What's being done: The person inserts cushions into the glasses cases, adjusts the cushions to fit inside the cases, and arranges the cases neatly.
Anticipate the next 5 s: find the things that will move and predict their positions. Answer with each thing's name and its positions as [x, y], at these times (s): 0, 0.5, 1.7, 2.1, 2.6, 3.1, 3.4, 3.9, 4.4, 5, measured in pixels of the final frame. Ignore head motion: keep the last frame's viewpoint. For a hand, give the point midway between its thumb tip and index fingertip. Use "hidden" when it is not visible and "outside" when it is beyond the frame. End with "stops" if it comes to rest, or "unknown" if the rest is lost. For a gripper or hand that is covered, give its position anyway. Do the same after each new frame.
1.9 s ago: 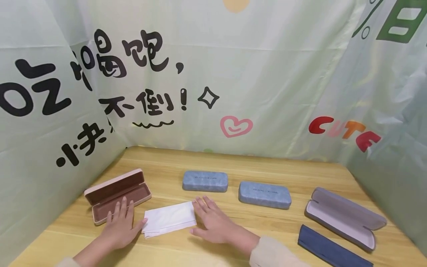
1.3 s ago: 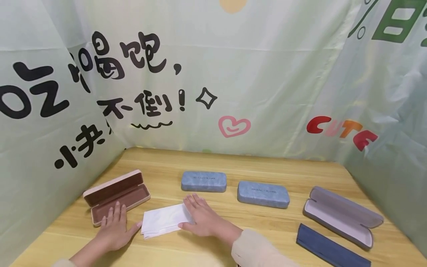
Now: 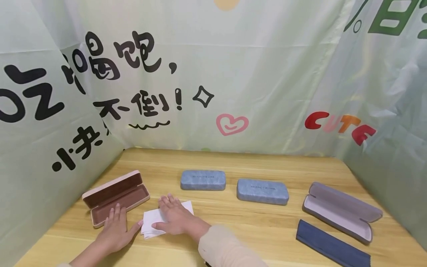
pink glasses case: [117, 198] [122, 200] [142, 192] [147, 191] [152, 190] stops
white folded cloth cushion: [160, 220] [160, 220] [160, 220] [160, 220] [160, 220] [160, 220] [168, 220] [167, 220] [169, 220] [170, 224]
left hand: [135, 216] [141, 219] [148, 216] [151, 211] [155, 211] [156, 211] [148, 210] [146, 218] [149, 221] [149, 223]
right hand: [158, 214] [151, 215] [169, 210] [173, 209] unknown

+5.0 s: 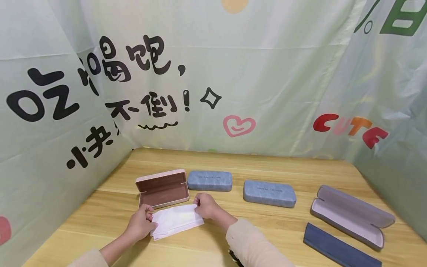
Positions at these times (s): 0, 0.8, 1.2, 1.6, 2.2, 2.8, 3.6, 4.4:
white folded cloth cushion: [177, 221] [174, 209] [173, 203] [170, 198] [167, 197] [166, 196] stops
left hand: [157, 221] [155, 211] [154, 204] [150, 198] [148, 196] [146, 196] stops
right hand: [200, 211] [198, 202] [196, 199] [193, 196] [190, 192] [189, 191] [188, 187] [189, 187]

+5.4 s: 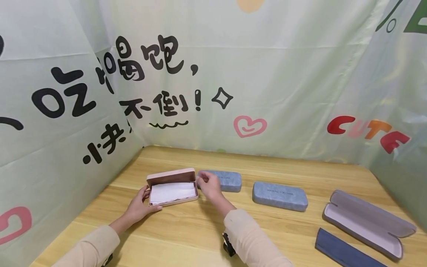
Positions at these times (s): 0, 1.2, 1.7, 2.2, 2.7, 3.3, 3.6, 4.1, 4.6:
pink glasses case: [172, 188] [170, 190] [169, 191] [169, 192] [168, 193] stops
right hand: [200, 175] [196, 174] [193, 174] [191, 176] [190, 180] [190, 182] stops

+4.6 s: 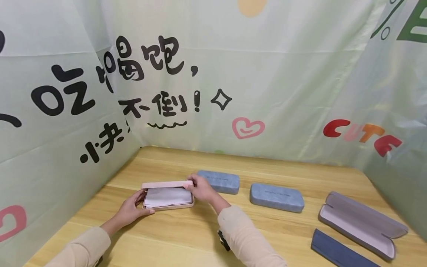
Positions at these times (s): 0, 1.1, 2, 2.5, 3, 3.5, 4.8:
left hand: [152, 201] [153, 201] [153, 202] [153, 200] [153, 201] [152, 197] [185, 206]
right hand: [188, 184] [186, 188] [186, 191] [188, 195] [188, 199] [199, 199] [246, 216]

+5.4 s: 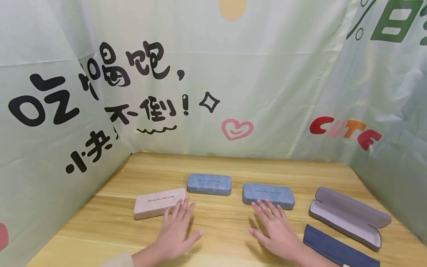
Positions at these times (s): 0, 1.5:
left hand: [202, 217] [252, 229]
right hand: [253, 216] [303, 229]

